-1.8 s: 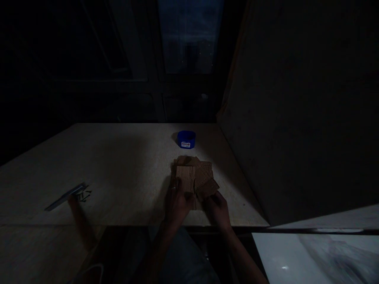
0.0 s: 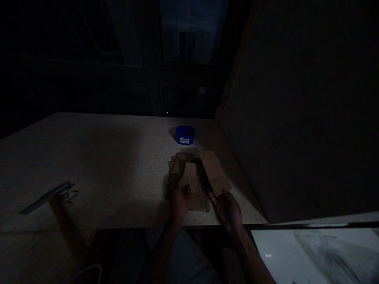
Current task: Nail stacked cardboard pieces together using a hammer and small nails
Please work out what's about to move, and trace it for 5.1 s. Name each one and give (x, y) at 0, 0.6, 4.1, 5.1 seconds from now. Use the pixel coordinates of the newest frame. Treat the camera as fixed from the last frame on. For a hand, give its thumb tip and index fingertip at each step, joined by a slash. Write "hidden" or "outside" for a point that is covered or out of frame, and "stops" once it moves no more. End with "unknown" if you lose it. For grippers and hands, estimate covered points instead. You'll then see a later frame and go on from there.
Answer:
wooden-handled hammer: (62, 215) (62, 215) (23, 239) (143, 214)
creased cardboard piece with holes: (215, 173) (200, 179) (195, 184) (195, 184)
brown cardboard rectangle: (189, 178) (178, 171) (177, 175) (177, 175)
left hand: (188, 185)/(185, 176) (186, 183)/(187, 176) (63, 228)/(64, 233) (61, 215)/(70, 205)
right hand: (223, 190)/(225, 189) (209, 195)/(208, 198) (148, 282)/outside (124, 184)/(134, 183)

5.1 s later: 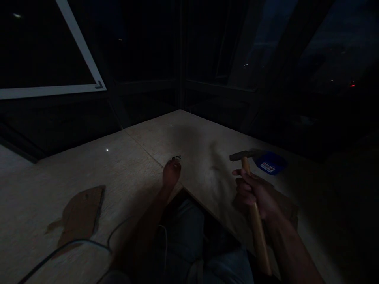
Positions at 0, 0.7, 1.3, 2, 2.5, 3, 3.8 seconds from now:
wooden-handled hammer: (251, 197) (296, 229) (314, 256) (291, 241) (293, 242) (316, 260) (333, 281)
creased cardboard piece with holes: (281, 207) (281, 207) (281, 207) (281, 207) (281, 207) (282, 209) (295, 225)
small nail: hidden (173, 157) (251, 166) (279, 195) (277, 192) hidden hidden
left hand: (177, 165)/(180, 162) (173, 161)/(174, 161) (250, 166)/(249, 167) (279, 193)/(281, 194) (277, 190)/(280, 191) (267, 184)/(263, 186) (279, 228)/(276, 233)
right hand: (238, 170)/(235, 174) (276, 197)/(267, 196) (299, 225)/(289, 231) (281, 225)/(270, 229) (284, 228)/(276, 233) (304, 233)/(293, 232) (310, 240)/(306, 250)

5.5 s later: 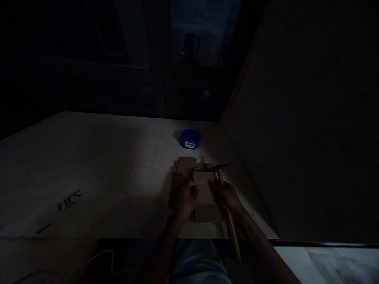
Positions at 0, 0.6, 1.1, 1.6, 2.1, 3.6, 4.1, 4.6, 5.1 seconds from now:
wooden-handled hammer: (224, 201) (246, 209) (241, 206) (237, 203) (234, 199) (220, 194) (226, 196) (250, 201) (238, 202)
creased cardboard piece with holes: (205, 196) (221, 207) (216, 204) (218, 208) (212, 197) (203, 192) (206, 193) (224, 203) (216, 208)
brown cardboard rectangle: (183, 174) (183, 174) (183, 174) (183, 174) (183, 174) (185, 174) (183, 172) (179, 175) (181, 181)
corrugated cardboard strip: hidden (200, 191) (200, 185) (208, 179) (204, 167) hidden hidden hidden hidden
small nail: hidden hidden hidden (208, 205) (202, 189) (185, 179) (178, 177) hidden hidden
left hand: (195, 188)/(198, 187) (198, 203)/(195, 204) (196, 200)/(199, 203) (208, 199)/(207, 202) (202, 185)/(199, 187) (184, 176)/(184, 178) (179, 172)/(178, 175) (196, 155)/(194, 150) (210, 164)/(209, 158)
right hand: (210, 182)/(218, 189) (229, 190)/(236, 194) (224, 188)/(233, 196) unknown

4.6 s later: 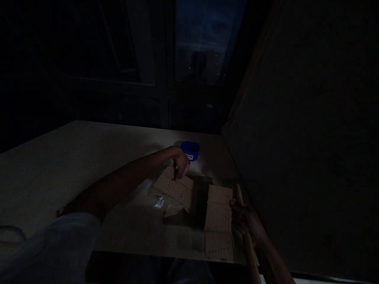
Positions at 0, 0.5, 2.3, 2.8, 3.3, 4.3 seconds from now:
wooden-handled hammer: (245, 221) (234, 221) (220, 199) (215, 201) (216, 215) (216, 204)
creased cardboard piece with holes: (219, 221) (211, 225) (199, 201) (194, 202) (193, 201) (192, 208)
left hand: (193, 168)/(191, 163) (207, 178)/(206, 172) (177, 203)/(176, 202) unknown
right hand: (230, 201)/(234, 207) (223, 205)/(227, 215) (204, 192)/(212, 194) (199, 196)/(204, 197) (199, 197)/(204, 202) (206, 184)/(208, 190)

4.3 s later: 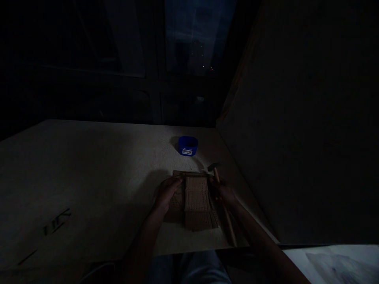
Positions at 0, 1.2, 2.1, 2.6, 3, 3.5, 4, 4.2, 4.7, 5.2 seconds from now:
wooden-handled hammer: (221, 196) (221, 214) (216, 212) (216, 212) (218, 215) (219, 216) (223, 219) (223, 219) (230, 222) (230, 223)
small nail: hidden (200, 180) (199, 182) (200, 183) (199, 185) (202, 188) (201, 187) (204, 190) (200, 186) hidden
left hand: (181, 180)/(180, 183) (198, 179)/(200, 179) (199, 185)/(202, 181) (200, 183)/(202, 182) (203, 184)/(200, 185) (203, 188)/(204, 188) (201, 186)/(203, 186) (204, 190)/(206, 190) (199, 185)/(200, 184) (185, 177)/(184, 177)
right hand: (210, 178)/(212, 183) (212, 204)/(207, 204) (208, 215)/(206, 207) (208, 214)/(205, 203) (208, 211)/(206, 205) (208, 212)/(206, 204) (210, 214)/(213, 209) (210, 215)/(214, 209) (215, 215)/(222, 209) (214, 213)/(222, 209)

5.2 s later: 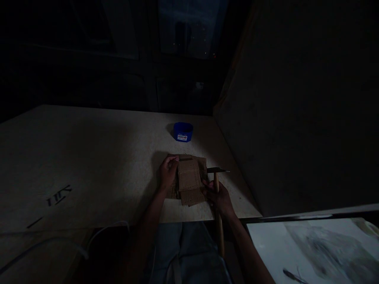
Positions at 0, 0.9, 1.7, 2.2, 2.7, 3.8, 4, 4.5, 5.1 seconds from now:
wooden-handled hammer: (217, 199) (216, 199) (221, 195) (221, 190) (218, 187) (213, 191) (213, 191) (214, 194) (216, 195)
creased cardboard piece with holes: (190, 181) (187, 181) (193, 172) (191, 173) stops
left hand: (178, 158)/(177, 159) (174, 159)/(173, 159) (170, 171)/(169, 172) (177, 174)/(175, 177) (172, 173)/(172, 173) (192, 160)/(191, 161) (190, 159)/(190, 160) (191, 164)/(192, 162) (195, 165)/(197, 164)
right hand: (203, 190)/(211, 188) (203, 189)/(209, 188) (208, 179)/(216, 181) (208, 173)/(214, 175) (204, 174)/(213, 174) (203, 178)/(207, 181) (203, 178)/(205, 181) (203, 180)/(207, 182) (205, 182)/(212, 182)

